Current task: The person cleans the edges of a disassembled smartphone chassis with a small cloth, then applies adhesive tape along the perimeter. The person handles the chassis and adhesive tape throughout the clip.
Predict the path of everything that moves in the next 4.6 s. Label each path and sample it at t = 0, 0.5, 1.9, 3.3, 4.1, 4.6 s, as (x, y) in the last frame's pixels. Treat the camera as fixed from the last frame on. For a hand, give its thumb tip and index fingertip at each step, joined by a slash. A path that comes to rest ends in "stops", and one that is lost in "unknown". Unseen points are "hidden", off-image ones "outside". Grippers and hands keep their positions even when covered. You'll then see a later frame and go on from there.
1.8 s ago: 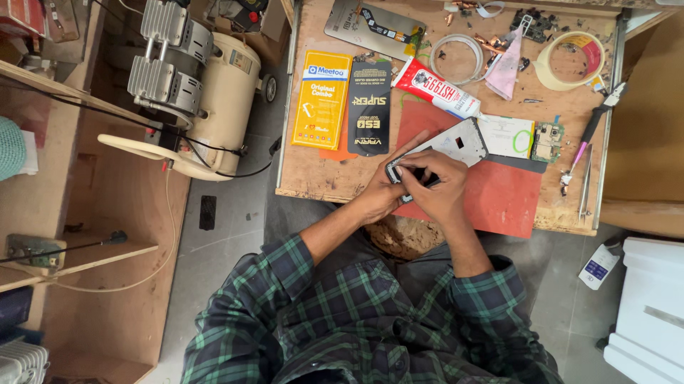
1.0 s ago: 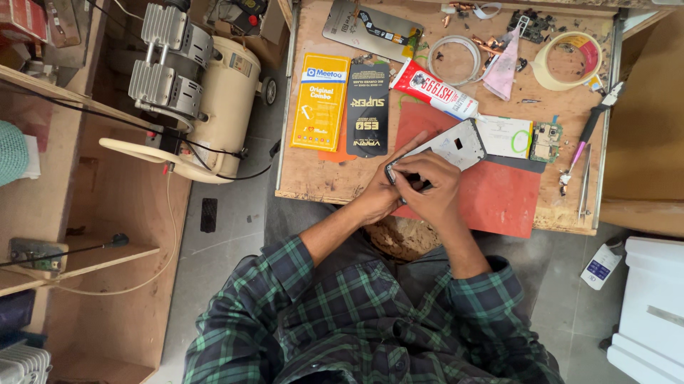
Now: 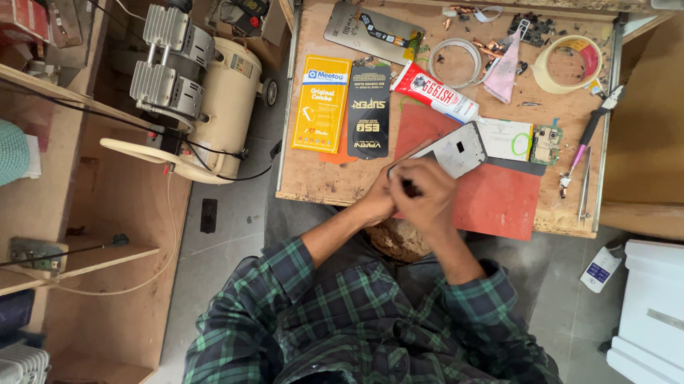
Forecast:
silver smartphone chassis: (440, 158) (441, 157) (437, 166) (438, 171) (433, 160) (456, 241)
left hand: (416, 182)/(425, 154) (415, 194)/(429, 154) (423, 195)/(430, 143) (423, 201)/(436, 150) (418, 191)/(423, 144) (401, 249)/(415, 206)
right hand: (396, 174)/(403, 172) (407, 168)/(409, 165) (422, 156)/(429, 156) (487, 134)/(494, 138) (486, 143)/(496, 155) (522, 128)/(532, 133)

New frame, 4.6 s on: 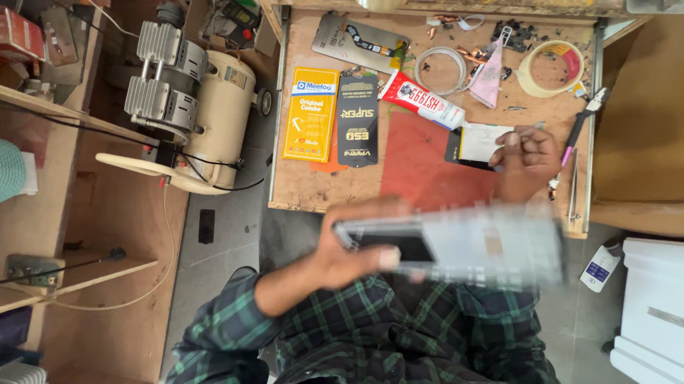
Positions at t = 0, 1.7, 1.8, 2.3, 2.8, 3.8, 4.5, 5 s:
silver smartphone chassis: (449, 245) (423, 176) stops
left hand: (393, 256)/(405, 212) outside outside (403, 10)/outside outside stops
right hand: (511, 131)/(521, 136) (447, 144)/(440, 151) (448, 145)/(440, 152) (446, 144)/(441, 156) (444, 145)/(438, 154) stops

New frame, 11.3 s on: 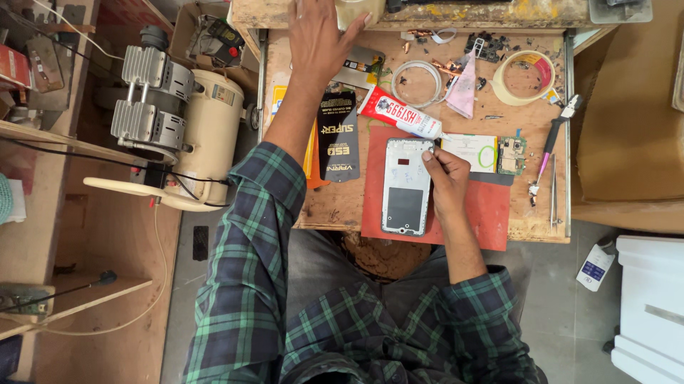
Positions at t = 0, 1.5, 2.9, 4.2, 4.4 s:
left hand: (366, 14)/outside (371, 25)/outside stops

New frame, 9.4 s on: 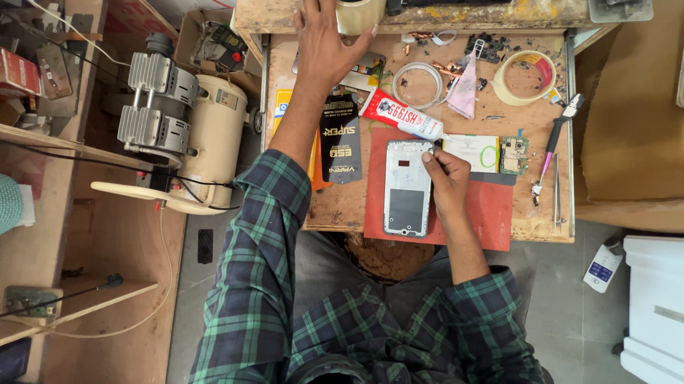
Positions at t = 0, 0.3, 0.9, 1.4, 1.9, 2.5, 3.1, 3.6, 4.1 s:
left hand: (373, 31)/outside (373, 31)/outside (374, 31)/outside (373, 31)/outside (375, 32)/outside (375, 33)/outside (380, 22)/outside (372, 39)/outside (353, 48)/outside

